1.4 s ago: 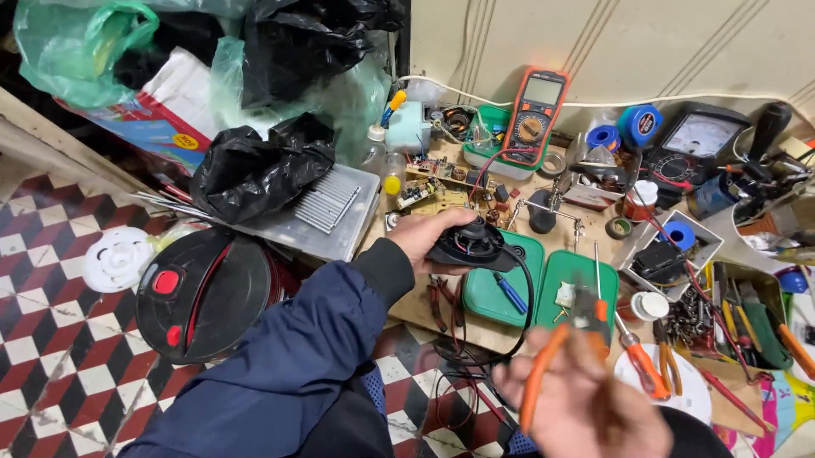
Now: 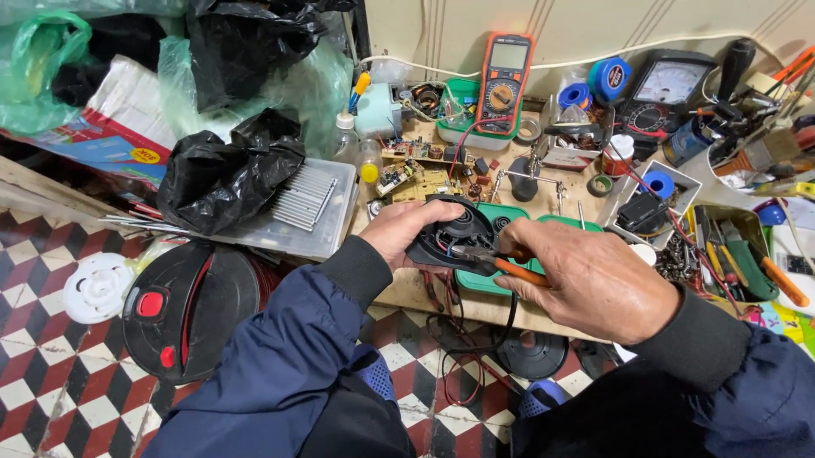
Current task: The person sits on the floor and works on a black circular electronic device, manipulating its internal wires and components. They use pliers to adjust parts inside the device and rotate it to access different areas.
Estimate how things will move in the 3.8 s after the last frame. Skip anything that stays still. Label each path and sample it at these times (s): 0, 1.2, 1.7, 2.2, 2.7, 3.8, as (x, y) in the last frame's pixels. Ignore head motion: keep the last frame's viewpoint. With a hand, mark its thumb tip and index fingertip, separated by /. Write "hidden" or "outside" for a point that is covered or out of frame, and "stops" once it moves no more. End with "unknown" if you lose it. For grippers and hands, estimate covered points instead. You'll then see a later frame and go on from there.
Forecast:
black circular device with power cord: (455, 235) (448, 221) (450, 220) (450, 223) (444, 220) (456, 214)
orange-handled cutting pliers: (509, 266) (504, 267) (506, 267) (502, 265) (525, 250) (521, 243)
left hand: (450, 210)/(460, 219) (458, 212)/(447, 210) (462, 214)/(451, 205) (461, 215)/(450, 205) (465, 205)/(439, 197) (472, 207)/(459, 206)
right hand: (510, 283)/(517, 252) (510, 278)/(511, 259) (509, 273)/(515, 258) (513, 267)/(517, 257) (533, 258)/(546, 252) (480, 245)/(489, 244)

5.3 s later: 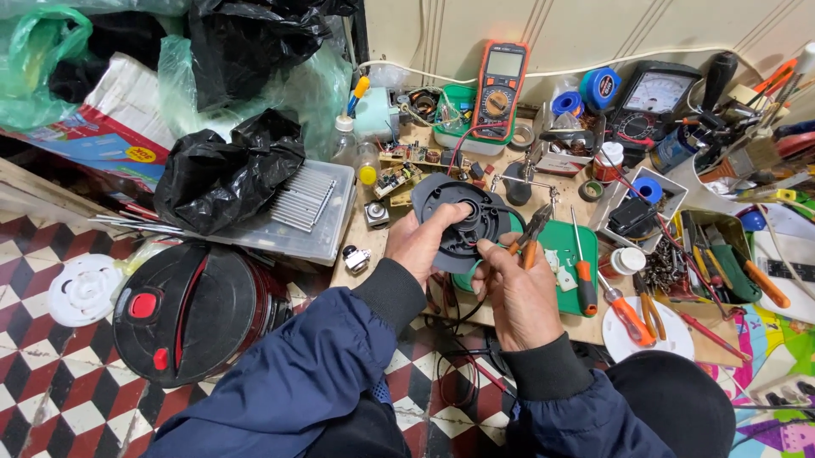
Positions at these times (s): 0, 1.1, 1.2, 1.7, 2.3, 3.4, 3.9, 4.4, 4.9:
black circular device with power cord: (460, 220) (434, 249) (425, 257) (421, 272) (417, 287) (416, 285) (407, 286) (393, 244) (411, 186)
orange-handled cutting pliers: (530, 242) (525, 265) (518, 295) (483, 323) (468, 318) (462, 318) (455, 316) (486, 253) (524, 230)
left hand: (467, 205)/(454, 211) (426, 233)/(435, 237) (417, 245)/(428, 245) (428, 278)/(428, 266) (436, 303)/(425, 280) (435, 305)/(433, 288) (423, 299)/(435, 293) (405, 239)/(389, 236) (437, 205)/(411, 197)
right hand: (481, 242)/(501, 239) (505, 274)/(499, 271) (503, 307)/(502, 297) (469, 333)/(486, 305) (464, 328)/(482, 320) (459, 330)/(483, 330) (459, 327)/(479, 328) (472, 263)/(479, 265) (511, 234)/(509, 242)

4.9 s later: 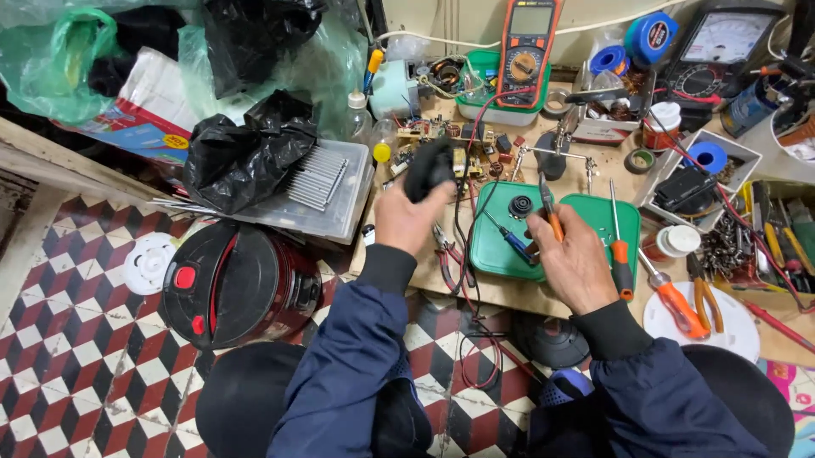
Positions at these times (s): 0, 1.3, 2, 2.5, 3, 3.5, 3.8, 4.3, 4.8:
black circular device with power cord: (429, 169) (443, 249) (447, 250) (445, 250) (449, 252) stops
orange-handled cutting pliers: (551, 216) (512, 241) (513, 242) (510, 245) (512, 245) (514, 247) (513, 248) (519, 251) (521, 251)
left hand: (456, 190)/(431, 181) (449, 248)/(436, 235) (451, 238)/(439, 232) (445, 238)/(432, 233) (448, 242)/(436, 235) (449, 243)/(441, 236) (452, 244)/(438, 234) stops
right hand: (536, 221)/(535, 229) (478, 261)/(496, 248) (476, 266)/(495, 252) (477, 268)/(494, 256) (476, 269)/(496, 258) (477, 273)/(497, 259) (479, 273)/(496, 259) (492, 268)/(501, 258) (482, 272)/(490, 268)

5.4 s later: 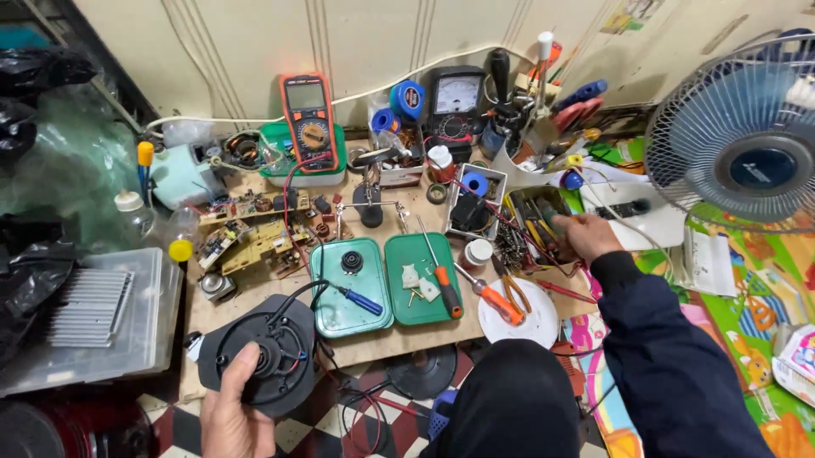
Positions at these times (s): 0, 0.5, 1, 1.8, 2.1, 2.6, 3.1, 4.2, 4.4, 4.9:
black circular device with power cord: (261, 356) (253, 421) (219, 445) (248, 393) (256, 391) (264, 387) (263, 385) (284, 385) (283, 387) (283, 393)
orange-handled cutting pliers: (545, 225) (497, 238) stops
left hand: (245, 357)/(258, 339) (227, 428)/(246, 382) outside/(201, 399) (220, 436)/(231, 397) (241, 427)/(237, 391) (245, 419)/(243, 388) (273, 416)/(270, 397) (281, 420)/(247, 388) (282, 421)/(248, 387) (283, 426)/(257, 391)
right hand: (558, 218)/(559, 233) (339, 353)/(324, 330) (282, 415)/(263, 405) (311, 388)/(297, 373) (318, 388)/(301, 378) (323, 385)/(317, 358) (291, 414)/(284, 368) (321, 400)/(314, 353) (317, 403)/(310, 356) (315, 410)/(308, 363)

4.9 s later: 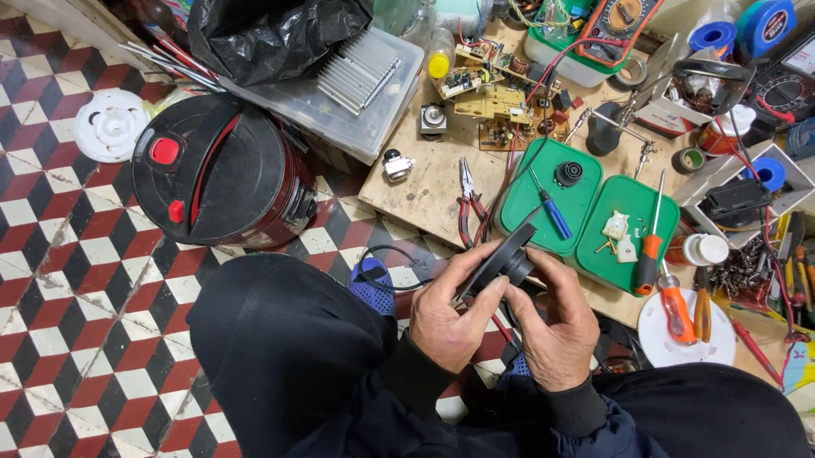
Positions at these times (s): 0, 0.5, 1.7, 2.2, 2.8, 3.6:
black circular device with power cord: (500, 263) (497, 257) (490, 256) (471, 249) (474, 259) (477, 265)
left hand: (499, 291)/(496, 248) (494, 284)/(488, 243) (497, 285)/(480, 249) (467, 242)/(456, 239) (460, 242)/(454, 242) (478, 259)/(455, 262)
right hand: (505, 296)/(528, 254) (501, 291)/(526, 255) (502, 292)/(519, 253) (537, 259)/(537, 236) (517, 270)/(521, 250) (469, 286)/(509, 243)

